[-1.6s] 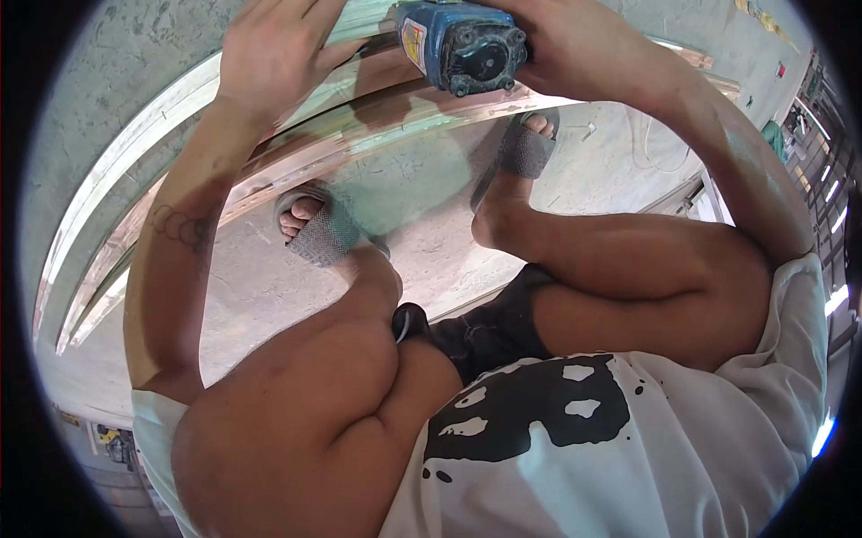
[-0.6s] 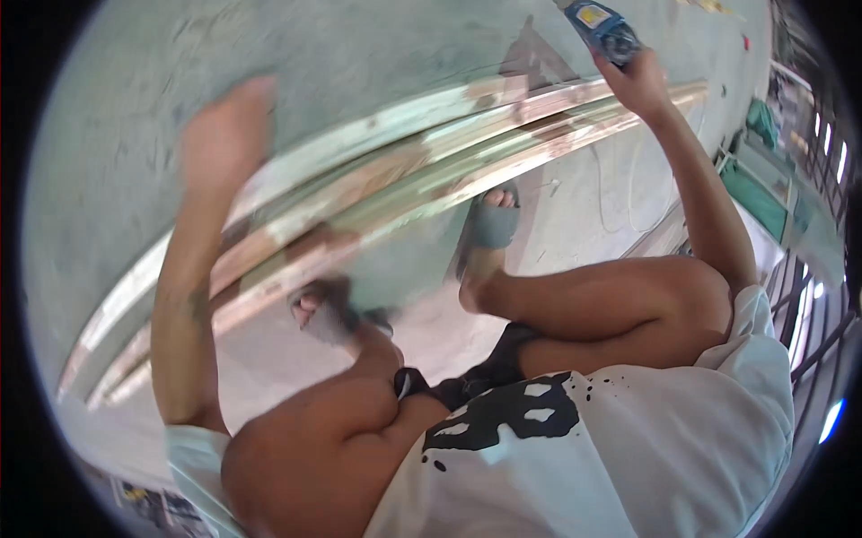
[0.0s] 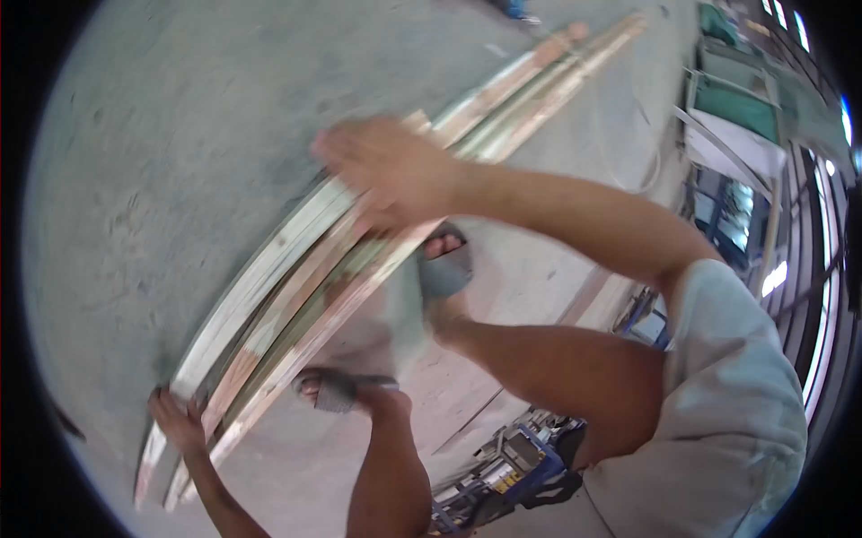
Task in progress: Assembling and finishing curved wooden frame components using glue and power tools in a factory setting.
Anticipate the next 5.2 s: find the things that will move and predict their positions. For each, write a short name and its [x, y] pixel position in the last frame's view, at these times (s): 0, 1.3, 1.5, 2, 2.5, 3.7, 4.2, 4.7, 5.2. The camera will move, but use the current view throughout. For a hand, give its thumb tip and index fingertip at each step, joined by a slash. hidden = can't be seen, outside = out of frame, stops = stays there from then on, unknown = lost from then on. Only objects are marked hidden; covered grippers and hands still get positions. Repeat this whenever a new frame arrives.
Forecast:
right hand: [373, 197]/[338, 139] [496, 283]/[504, 256] [537, 448]/[544, 434] [520, 467]/[529, 455] [727, 462]/[729, 439] [786, 385]/[784, 346] [646, 307]/[633, 305] [670, 315]/[661, 320] [690, 252]/[683, 255]

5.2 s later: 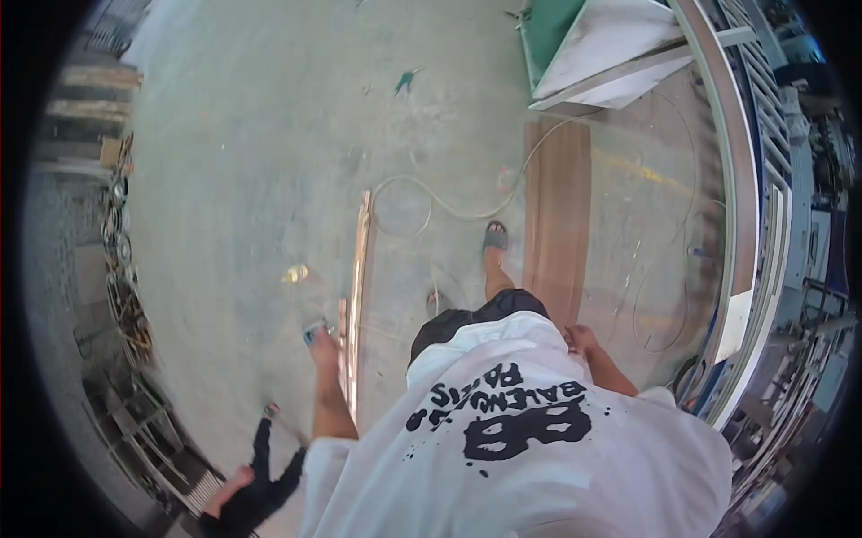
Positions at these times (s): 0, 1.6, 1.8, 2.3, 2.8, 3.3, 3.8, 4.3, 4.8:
left hand: [321, 344]/[319, 348] [373, 280]/[387, 280] [411, 249]/[424, 246] [255, 254]/[263, 248] [346, 185]/[353, 180] [265, 239]/[267, 228] [221, 306]/[225, 298] [218, 194]/[219, 192] [233, 252]/[236, 247]
right hand: [555, 323]/[554, 327] [407, 33]/[417, 37] [328, 16]/[337, 18] [283, 85]/[285, 85] [193, 153]/[198, 148] [196, 187]/[199, 184] [172, 206]/[176, 202] [171, 268]/[172, 264] [182, 325]/[183, 323]

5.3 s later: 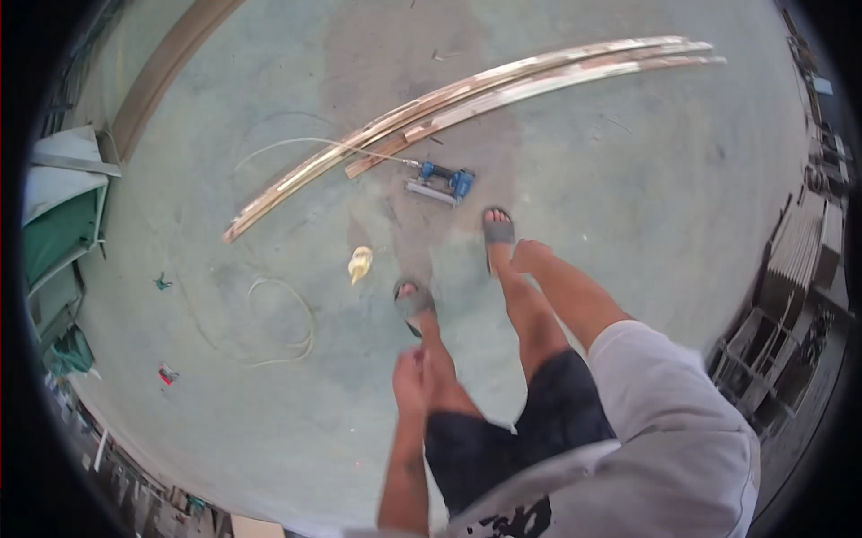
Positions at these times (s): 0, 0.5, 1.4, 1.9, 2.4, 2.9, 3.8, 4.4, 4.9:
blue pneumatic nail gun: [442, 182] [422, 190] [384, 465] outside outside outside [312, 468] [214, 389] [252, 458]
thin pale air hose: [263, 289] [263, 289] [263, 289] [286, 333] [264, 338] [223, 341] [253, 291] [240, 335] [283, 277]
left hand: [422, 361]/[413, 358] [485, 365]/[465, 363] [410, 350]/[418, 343] [414, 537]/[399, 532] outside outside [322, 452]/[325, 454] [230, 384]/[225, 377] [247, 434]/[248, 435]
right hand: [503, 264]/[513, 251] [444, 203]/[452, 177] [458, 466]/[456, 440] outside/[371, 535] outside outside/[258, 529] [305, 469]/[331, 474] outside [343, 492]/[349, 489]

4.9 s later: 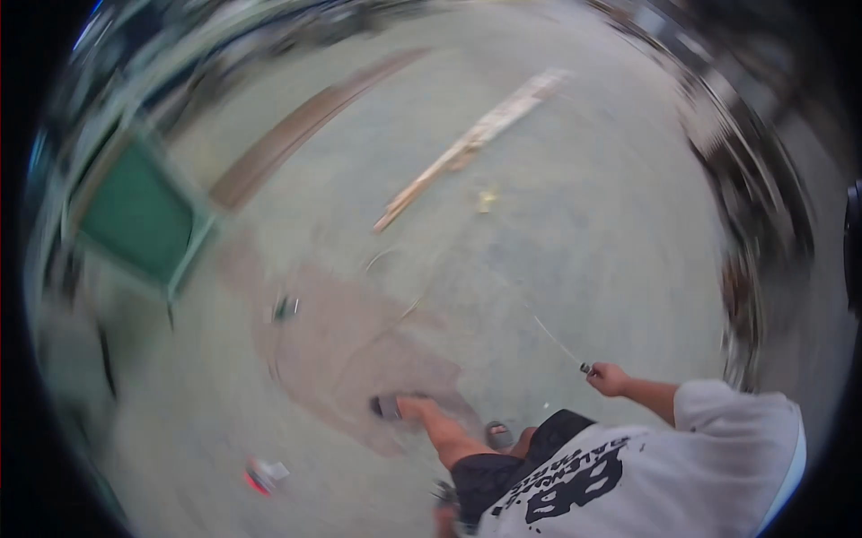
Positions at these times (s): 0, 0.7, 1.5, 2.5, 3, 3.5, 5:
blue pneumatic nail gun: [446, 500] [399, 492] [436, 533] [404, 479] [312, 441] [179, 339] [569, 301]
thin pale air hose: [411, 303] [435, 342] [340, 350] [344, 373] [267, 264] [438, 300] [376, 450]
small green hand tool: [284, 308] [284, 308] [284, 308] [312, 300] [247, 334] stops
left hand: [424, 478]/[425, 483] [409, 483]/[402, 491] [433, 521]/[437, 525] [412, 475]/[410, 481] [437, 488]/[424, 494] [174, 375]/[196, 365] [418, 502]/[413, 497]
right hand: [588, 381]/[590, 377] [524, 392]/[528, 390] [403, 331]/[412, 323] [328, 320]/[317, 311] [391, 335]/[398, 330] [548, 325]/[546, 327] [569, 311]/[574, 310]

